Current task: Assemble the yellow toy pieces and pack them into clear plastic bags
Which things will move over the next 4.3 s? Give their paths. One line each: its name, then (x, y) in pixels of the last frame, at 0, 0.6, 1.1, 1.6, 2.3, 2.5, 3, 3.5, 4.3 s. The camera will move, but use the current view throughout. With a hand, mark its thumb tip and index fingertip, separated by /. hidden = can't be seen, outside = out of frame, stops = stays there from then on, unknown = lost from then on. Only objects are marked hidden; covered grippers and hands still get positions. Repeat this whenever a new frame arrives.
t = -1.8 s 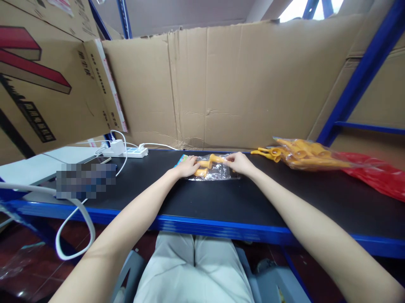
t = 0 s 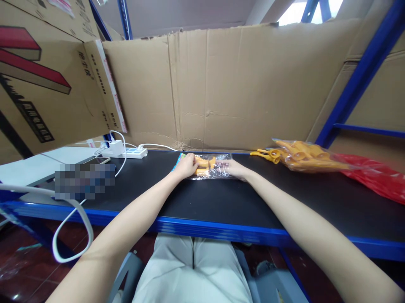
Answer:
yellow plastic toy piece: hidden (262, 154) (259, 156) (238, 163) (221, 166) (232, 166) (221, 164) (208, 166) hidden
left hand: (198, 163)/(196, 163) (193, 162)/(192, 163) (193, 162)/(192, 163) (192, 162)/(195, 161) (195, 157)/(194, 156) (195, 159)/(195, 157) (196, 157)/(196, 156) stops
right hand: (218, 169)/(212, 163) (265, 162)/(273, 150) (259, 163)/(258, 155) (245, 165)/(242, 163) (229, 169)/(228, 168) (241, 167)/(240, 167) (224, 168)/(224, 168) (218, 170)/(218, 171) (218, 167)/(215, 162)

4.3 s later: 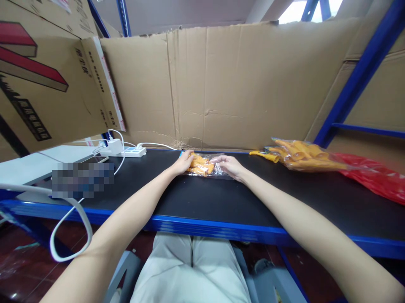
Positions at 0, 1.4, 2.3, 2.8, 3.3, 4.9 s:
yellow plastic toy piece: (267, 156) (264, 155) (242, 160) (224, 162) (211, 163) hidden
right hand: (217, 166)/(213, 161) (266, 162)/(271, 155) (243, 164)/(239, 160) (227, 168)/(221, 161) (215, 168)/(210, 163) (222, 162)/(224, 163)

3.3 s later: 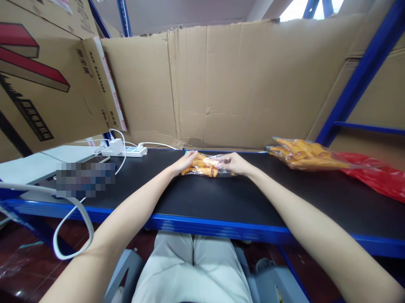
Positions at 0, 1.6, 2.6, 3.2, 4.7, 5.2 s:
clear plastic bag with colorful header: (206, 165) (202, 165) (211, 182) (209, 179) hidden hidden
left hand: (197, 151)/(199, 153) (194, 158)/(195, 161) (196, 162)/(193, 163) (194, 163)/(194, 159) (188, 152)/(190, 144) (191, 156)/(193, 146)
right hand: (216, 167)/(210, 162) (223, 161)/(225, 163) (222, 162)/(222, 158) (225, 165)/(221, 163) unknown

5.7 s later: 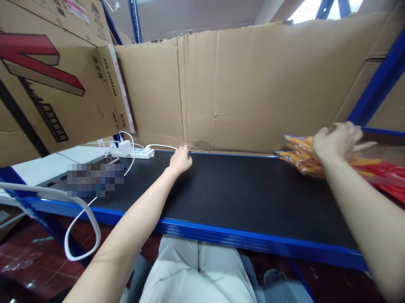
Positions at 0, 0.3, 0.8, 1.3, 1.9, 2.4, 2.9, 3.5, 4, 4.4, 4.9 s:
clear plastic bag with colorful header: (320, 146) (320, 149) (320, 149) (320, 149) (320, 149) (323, 150) (326, 150) (231, 147) (224, 164) (224, 161) (230, 160)
bunch of yellow toy pieces: (310, 146) (317, 149) (317, 149) (317, 149) (317, 149) (319, 150) (320, 150) (224, 147) (223, 162) (223, 161) (229, 161)
left hand: (190, 156)/(190, 147) (159, 135)/(144, 123) (126, 145)/(111, 145) (181, 142)/(176, 136) (188, 157)/(190, 155) (192, 160)/(194, 158) (194, 162)/(197, 159) (204, 165)/(199, 143) (203, 166)/(208, 165) (205, 162)/(207, 161) (218, 172)/(220, 161)
right hand: (328, 126)/(329, 122) (247, 154)/(242, 148) (243, 169)/(238, 166) (244, 169)/(239, 168) (264, 145)/(262, 137) unknown

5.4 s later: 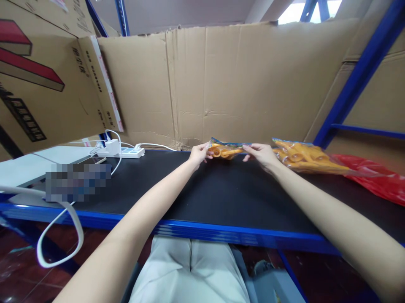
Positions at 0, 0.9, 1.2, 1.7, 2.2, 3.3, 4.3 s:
clear plastic bag with colorful header: (225, 150) (228, 146) (229, 142) (223, 125) (196, 140) (181, 174) (177, 143)
yellow toy hammer: hidden hidden hidden (232, 169) (232, 169) (227, 167) (242, 162)
left hand: (210, 144)/(211, 143) (214, 138)/(216, 138) (215, 136)/(217, 133) (201, 109)/(203, 114) (172, 111)/(178, 121) (169, 145)/(170, 153) (157, 110)/(159, 116)
right hand: (243, 147)/(243, 150) (248, 129)/(246, 135) (252, 122)/(248, 128) (252, 92)/(244, 101) (218, 122)/(219, 126) (229, 167)/(227, 168) (203, 126)/(203, 126)

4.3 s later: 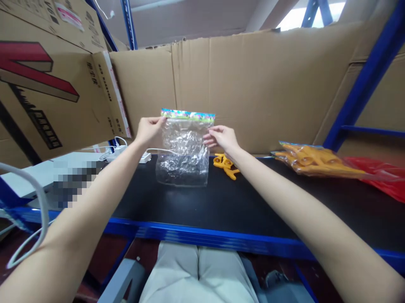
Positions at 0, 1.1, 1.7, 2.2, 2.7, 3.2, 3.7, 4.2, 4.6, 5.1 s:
clear plastic bag with colorful header: (184, 149) (181, 157) (154, 156) (148, 152) (145, 152) (141, 151) (143, 155) stops
left hand: (164, 117)/(165, 123) (167, 165)/(179, 153) (149, 165)/(162, 156) (150, 167)/(155, 162) unknown
right hand: (209, 131)/(208, 132) (187, 157)/(183, 154) (187, 163)/(182, 163) (223, 172)/(220, 173) (225, 177)/(221, 177) (226, 177)/(220, 177) (234, 174)/(221, 172) (230, 174)/(221, 173) (231, 170)/(222, 169) (268, 142)/(264, 138)

